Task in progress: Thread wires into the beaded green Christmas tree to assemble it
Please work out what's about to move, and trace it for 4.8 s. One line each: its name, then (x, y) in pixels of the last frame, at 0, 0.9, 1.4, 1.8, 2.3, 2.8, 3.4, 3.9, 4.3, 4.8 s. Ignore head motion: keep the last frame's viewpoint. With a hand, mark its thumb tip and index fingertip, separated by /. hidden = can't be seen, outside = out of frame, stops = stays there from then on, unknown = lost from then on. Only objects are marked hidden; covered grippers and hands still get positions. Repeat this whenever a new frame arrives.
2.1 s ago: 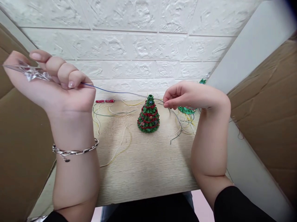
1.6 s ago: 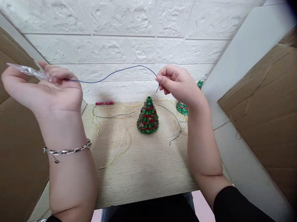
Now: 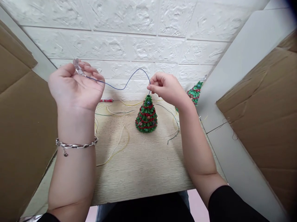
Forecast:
clear star topper with blue wire: (114, 88) (108, 87) (117, 95) (117, 97) (108, 99) (88, 90) (110, 135) (102, 137) (108, 135) (109, 131)
left hand: (76, 63)/(74, 60) (60, 53)/(64, 41) (89, 61)/(97, 59) (91, 61)/(100, 53) (76, 62)/(71, 65) (34, 53)/(5, 26) (141, 109)/(129, 116) (134, 117)/(130, 121) (143, 113)/(129, 120) (142, 108)/(140, 115)
right hand: (148, 87)/(151, 88) (145, 93)/(146, 94) (138, 83)/(132, 84) (136, 90)/(126, 96) (121, 117)/(130, 122) (158, 101)/(160, 108) (138, 105)/(140, 110) (148, 106)/(151, 110) (149, 108)/(150, 112) (145, 105)/(145, 109)

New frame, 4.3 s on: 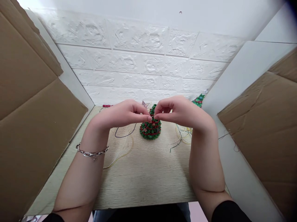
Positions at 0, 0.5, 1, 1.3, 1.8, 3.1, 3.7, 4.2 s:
clear star topper with blue wire: (121, 137) (121, 133) (123, 136) (125, 138) (127, 135) (129, 127) (126, 128) (128, 129)
left hand: (152, 120)/(140, 125) (151, 115)/(149, 121) (146, 107)/(145, 112) (146, 104)/(143, 110) (148, 104)/(144, 108) (151, 105)/(147, 111) (151, 107)/(147, 113) (151, 108)/(146, 115)
right hand: (157, 115)/(158, 119) (154, 113)/(153, 116) (150, 105)/(147, 110) (150, 101)/(148, 107) (151, 102)/(150, 106) (155, 105)/(155, 110) (153, 106)/(151, 107) (154, 106)/(155, 113)

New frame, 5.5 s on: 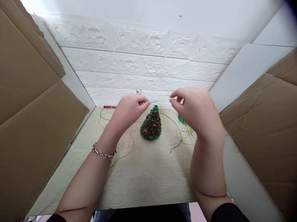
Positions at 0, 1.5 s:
clear star topper with blue wire: (152, 102) (147, 95)
left hand: (148, 103)/(148, 108) (144, 96)/(144, 100)
right hand: (175, 100)/(171, 102) (157, 100)/(157, 102)

